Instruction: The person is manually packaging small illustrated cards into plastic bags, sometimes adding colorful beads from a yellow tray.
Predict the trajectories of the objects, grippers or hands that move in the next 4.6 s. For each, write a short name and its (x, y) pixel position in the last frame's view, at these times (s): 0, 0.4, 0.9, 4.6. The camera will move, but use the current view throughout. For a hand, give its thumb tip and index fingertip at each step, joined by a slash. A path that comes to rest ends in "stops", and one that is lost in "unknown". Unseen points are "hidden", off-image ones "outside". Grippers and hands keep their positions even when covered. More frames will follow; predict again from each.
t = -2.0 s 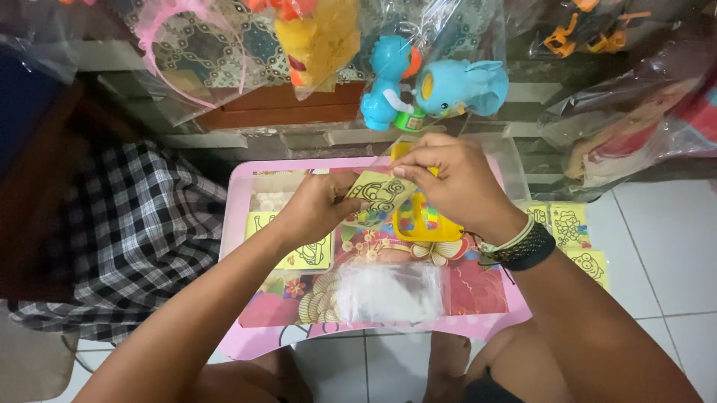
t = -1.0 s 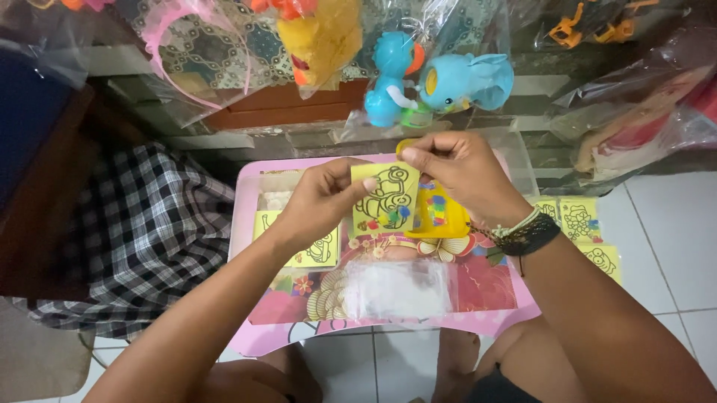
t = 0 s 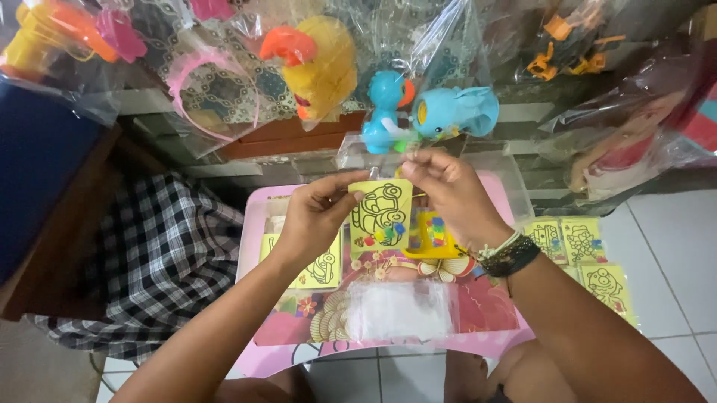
left hand: (365, 197)/(369, 174) (362, 197)/(364, 169) (360, 201)/(363, 182) (266, 238)/(267, 227)
right hand: (407, 167)/(401, 170) (398, 189)/(396, 172) (398, 191)/(396, 178) (573, 300)/(574, 305)

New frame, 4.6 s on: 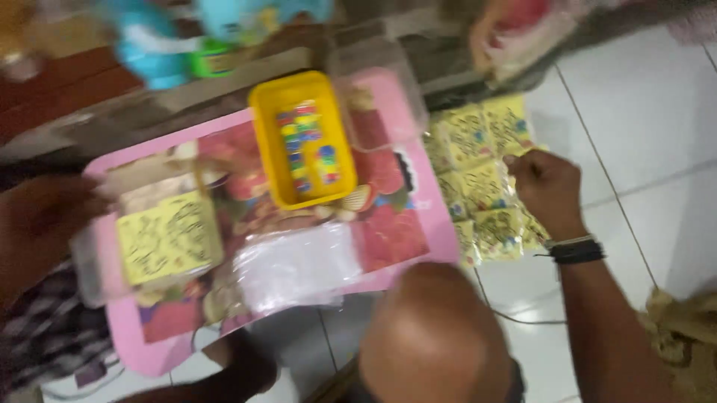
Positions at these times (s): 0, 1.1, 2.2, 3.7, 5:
small clear plastic bag: hidden (288, 244) (199, 188) (166, 191) outside
left hand: (101, 211)/(99, 196) (143, 219)/(148, 207) (199, 208)/(202, 191) (184, 226)/(191, 209) (9, 190)/(2, 181)
right hand: (510, 168)/(511, 173) (279, 226)/(277, 224) (198, 183)/(189, 120) (159, 194)/(153, 202) (183, 209)/(158, 191)

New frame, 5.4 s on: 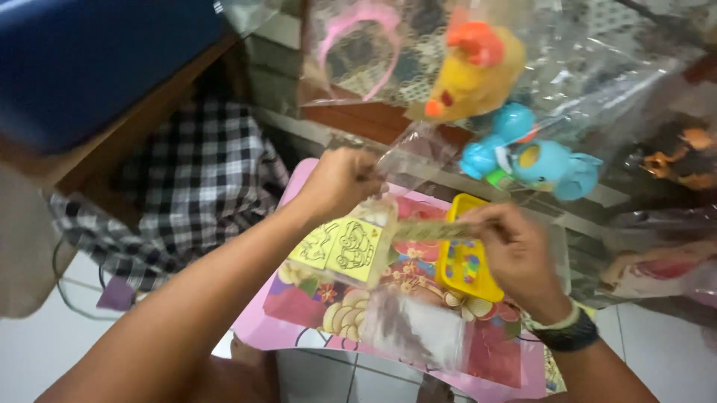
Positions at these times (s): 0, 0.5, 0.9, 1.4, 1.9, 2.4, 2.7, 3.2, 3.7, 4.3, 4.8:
yellow card with car drawing: (435, 231) (514, 197) (500, 197) (483, 205) (479, 214) (472, 216) (453, 223) (424, 245) (423, 250) (416, 251) (426, 246)
small clear plastic bag: (412, 157) (452, 204) (445, 226) (444, 232) (440, 227) (440, 236) (433, 239) stops
left hand: (380, 192)/(374, 185) (424, 223)/(429, 212) (422, 228)/(434, 217) (431, 228)/(443, 218) (429, 233)/(436, 226) (438, 230)/(443, 223) (432, 226)/(436, 221) (434, 218)/(440, 214) (437, 232)/(438, 225) (430, 233)/(438, 227) (429, 236)/(434, 221)
right hand: (471, 226)/(469, 225) (558, 197)/(557, 197) (530, 204)/(541, 181) (520, 206)/(512, 186) (515, 208)/(507, 190) (508, 207)/(500, 186) (489, 219)/(489, 201) (471, 235)/(470, 233) (487, 214)/(484, 200) (511, 199)/(510, 195) (462, 231)/(459, 227)

